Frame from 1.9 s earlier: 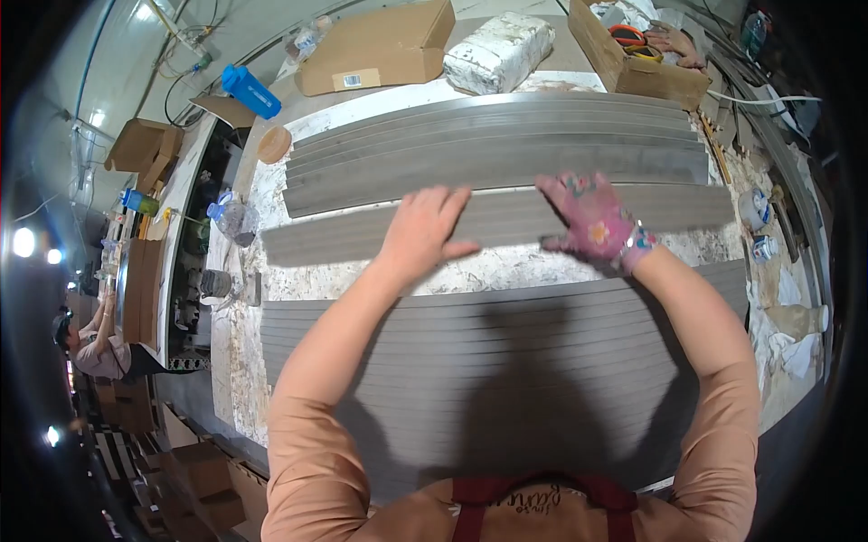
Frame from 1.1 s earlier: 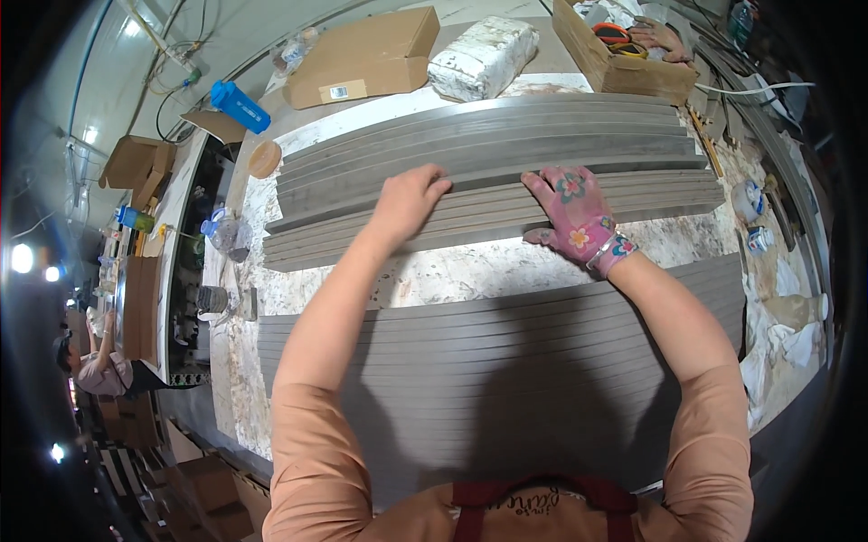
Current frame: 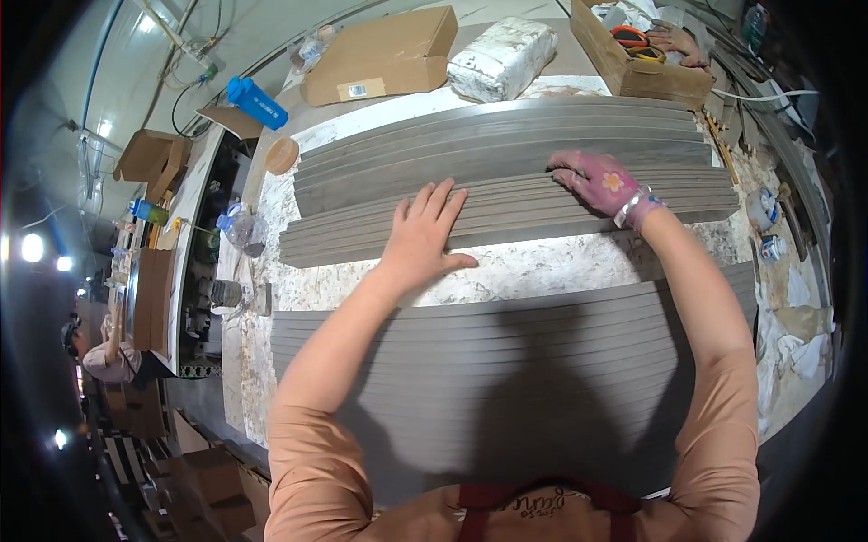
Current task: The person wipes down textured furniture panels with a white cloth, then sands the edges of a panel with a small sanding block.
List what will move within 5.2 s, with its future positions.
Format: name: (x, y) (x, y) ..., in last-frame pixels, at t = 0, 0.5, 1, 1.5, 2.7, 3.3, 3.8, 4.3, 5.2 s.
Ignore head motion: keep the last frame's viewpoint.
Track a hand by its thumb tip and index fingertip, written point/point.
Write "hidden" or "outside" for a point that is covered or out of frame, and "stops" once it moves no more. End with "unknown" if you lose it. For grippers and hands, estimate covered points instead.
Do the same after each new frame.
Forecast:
bundle of gray strips: (509, 210) (504, 212) (494, 197) (494, 197) (494, 197) (494, 197) (494, 197) (494, 197) hidden
bundle of gray strips: (513, 314) (513, 314) (513, 314) (513, 314) (523, 290) (512, 295) (479, 261) (495, 278) (515, 216)
left hand: (472, 259)/(462, 192) (469, 248)/(459, 179) (465, 199)/(458, 156) (480, 108)/(455, 110) (462, 358)/(460, 282) (474, 341)/(485, 272) (456, 286)/(488, 263) (452, 325)/(462, 260) (455, 341)/(457, 279)
right hand: (557, 175)/(557, 168) (556, 226)/(559, 167) (555, 215)/(557, 157) (553, 220)/(558, 160) (589, 376)/(595, 325) (580, 286)/(577, 259) (513, 258)/(518, 248) (530, 328)/(499, 263) (638, 297)/(654, 237)

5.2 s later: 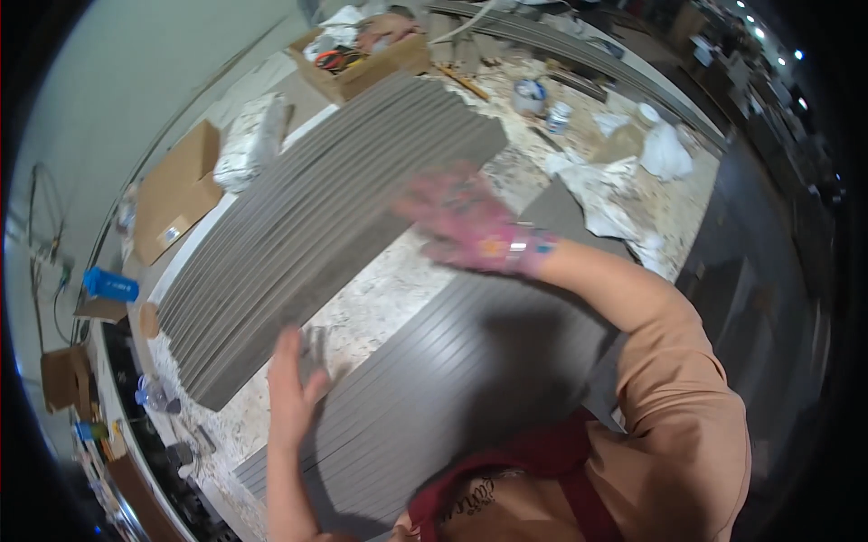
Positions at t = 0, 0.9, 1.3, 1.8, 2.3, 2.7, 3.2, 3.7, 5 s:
bundle of gray strips: (427, 332) (401, 332) (393, 356) (345, 357) (381, 360) (363, 317) (378, 300) stops
bundle of gray strips: hidden (439, 393) (439, 393) (439, 393) (439, 393) (439, 393) (439, 393) (429, 367) (425, 347)
left hand: (328, 375)/(297, 330) (368, 397)/(327, 347) (376, 404)/(358, 356) (332, 376)/(338, 349) (357, 414)/(322, 365) (339, 354)/(293, 308) (413, 453)/(378, 394) (404, 447)/(365, 392) (374, 433)/(332, 389)
right hand: (434, 250)/(410, 199) (515, 359)/(487, 321) (403, 298)/(411, 287) (377, 335)/(375, 323) (422, 370)/(366, 348) (386, 312)/(343, 279) (499, 416)/(460, 400) (483, 392)/(456, 371) (431, 394)/(384, 381)

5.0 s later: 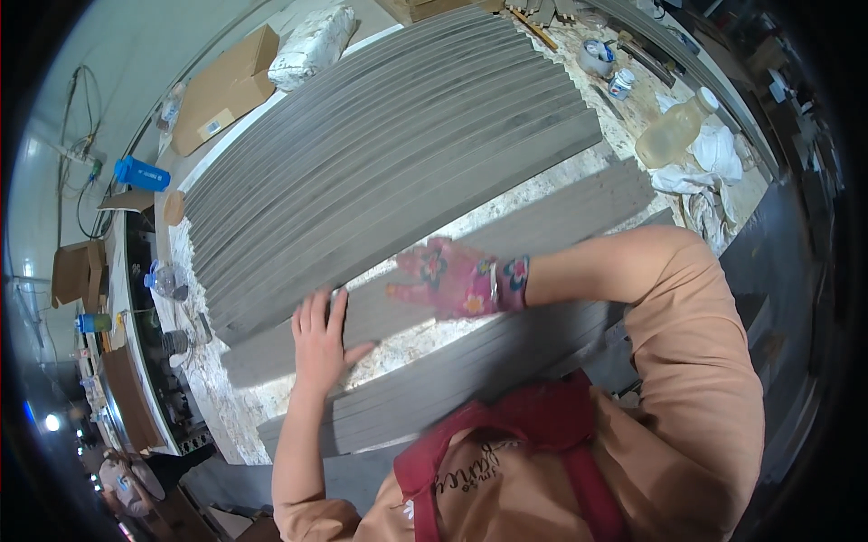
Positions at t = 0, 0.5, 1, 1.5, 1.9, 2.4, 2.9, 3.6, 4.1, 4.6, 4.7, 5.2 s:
bundle of gray strips: (441, 275) (414, 259) (414, 259) (414, 259) (414, 259) (414, 259) hidden hidden hidden hidden hidden hidden
bundle of gray strips: (468, 363) (468, 363) (458, 333) (450, 328) (452, 321) (445, 320) (431, 298) (436, 292) (436, 292) (436, 292) hidden hidden
bundle of gray strips: hidden hidden (470, 358) (470, 358) (470, 358) (470, 358) (470, 358) (472, 355) (478, 377) (447, 337) (443, 328) (440, 336)
left hand: (371, 343)/(340, 288) (422, 408)/(396, 339) (425, 396)/(405, 335) (425, 384)/(402, 336) (427, 377)/(403, 330) (410, 376)/(413, 346) (392, 369)/(381, 327) (431, 423)/(405, 372) (423, 433)/(418, 415) (383, 406)/(369, 385) (385, 394)/(366, 371) (229, 412)/(238, 397)
right hand: (437, 313)/(393, 287) (508, 346)/(478, 308) (509, 330)/(486, 289) (520, 326)/(480, 294) (533, 350)/(486, 301) (466, 301)/(471, 292) (455, 340)/(399, 302) (514, 368)/(475, 346) (496, 390)/(489, 369) (455, 373)/(449, 344) (447, 354)/(443, 328) (671, 178)/(660, 167)

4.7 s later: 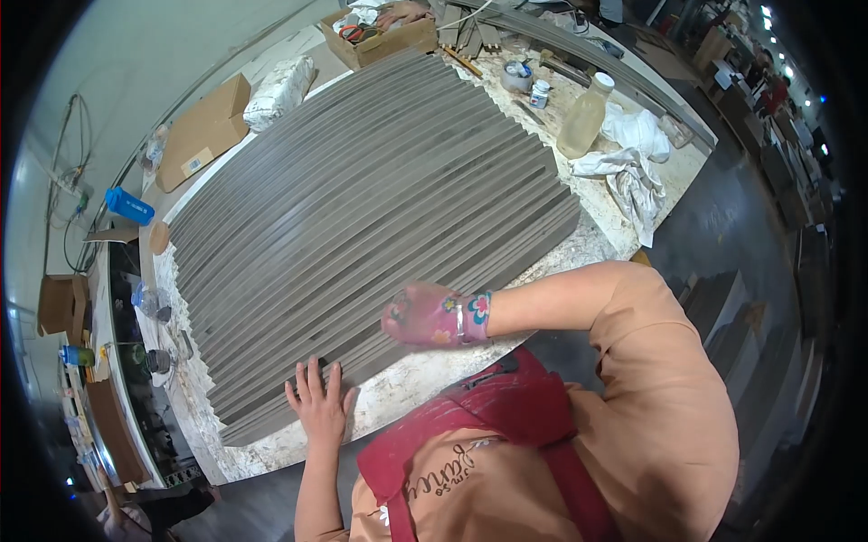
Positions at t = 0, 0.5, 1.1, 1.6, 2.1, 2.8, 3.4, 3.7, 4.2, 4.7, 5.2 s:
bundle of gray strips: (407, 339) (418, 340) (431, 344) (446, 362) (432, 339) stops
left hand: (353, 392)/(333, 367) (211, 431)/(220, 419) (220, 418)/(235, 402) (205, 416)/(226, 395) (184, 403)/(204, 386) (164, 292)/(180, 298) (167, 255)/(158, 255) (168, 242)/(164, 240) (170, 240)/(168, 239) (147, 255)/(141, 259) (319, 349)/(304, 300)
right hand: (403, 342)/(397, 319) (592, 162)/(584, 158) (597, 136)/(583, 141) (573, 148)/(567, 161) (582, 125)/(574, 131) (501, 92)/(511, 93) (487, 90)/(506, 81) (472, 91)/(494, 85) (436, 51)/(455, 54) (437, 69)/(444, 54) (592, 201)/(605, 189)

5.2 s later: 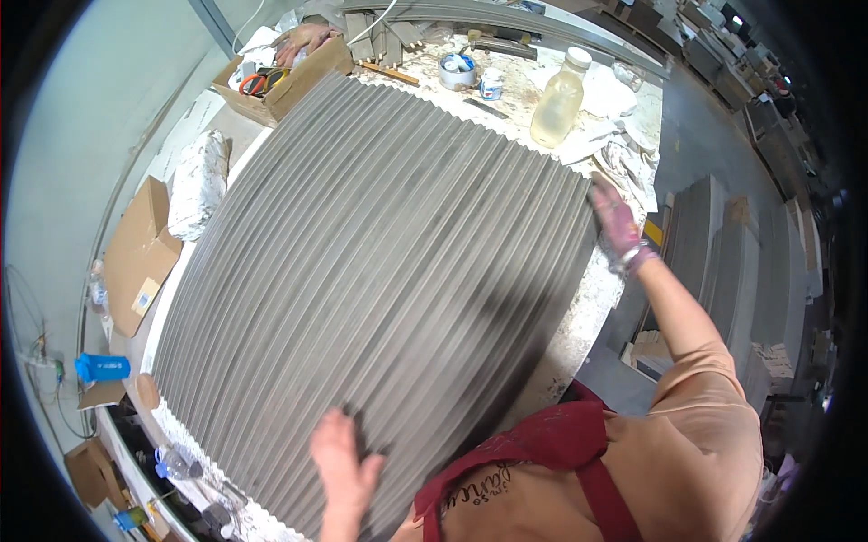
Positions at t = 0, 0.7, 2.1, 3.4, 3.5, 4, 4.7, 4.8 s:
white cloth: (618, 160) (618, 160) (598, 162) outside (311, 503) (260, 476) (252, 388) (210, 434)
left hand: (380, 461)/(340, 422) (430, 480)/(373, 464) (469, 440)/(415, 423) outside (290, 513)/(281, 497) (297, 492)/(274, 487) (270, 427)/(249, 414) (227, 445)/(214, 437)
right hand: (596, 192)/(600, 172) (573, 185)/(581, 159) (596, 158)/(587, 152) (520, 343)/(494, 312) (518, 342)/(491, 311) (515, 215)/(496, 185) (510, 205)/(485, 179) (510, 206)/(486, 178)

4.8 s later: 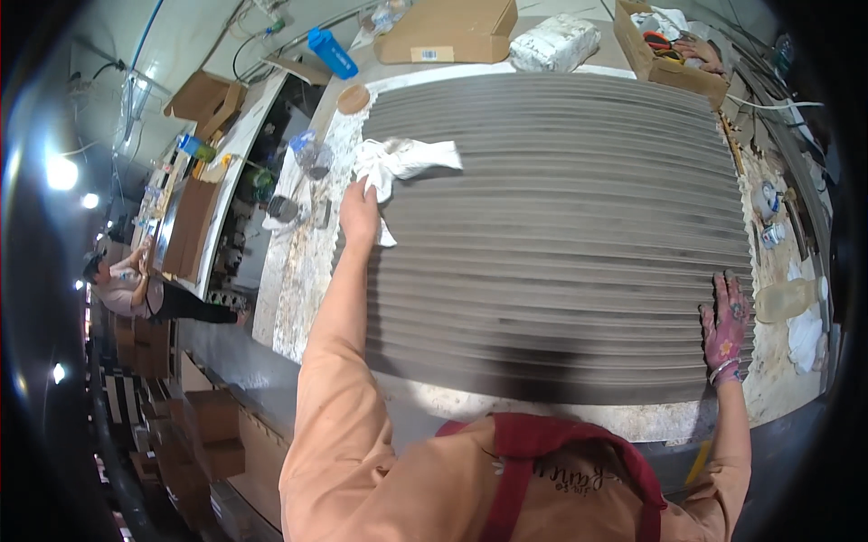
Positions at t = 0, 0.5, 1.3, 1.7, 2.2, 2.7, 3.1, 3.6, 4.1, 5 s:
white cloth: (393, 165) (421, 161) (459, 76) (403, 89) (593, 137) (675, 97) (585, 132) (563, 187) (605, 202) (790, 310)
left hand: (389, 185)/(385, 171) (393, 197)/(393, 181) (462, 96)/(461, 88) (404, 107)/(407, 93) (535, 133)/(533, 89) (459, 102)/(448, 88) unknown
right hand: (712, 311)/(722, 278) (712, 315)/(723, 284) (717, 321)/(729, 289) (717, 320)/(731, 288) (595, 103)/(584, 105) (669, 110)/(677, 101) (605, 149)/(596, 127) (599, 216)/(585, 198) (631, 225)/(619, 205) (807, 342)/(814, 327)

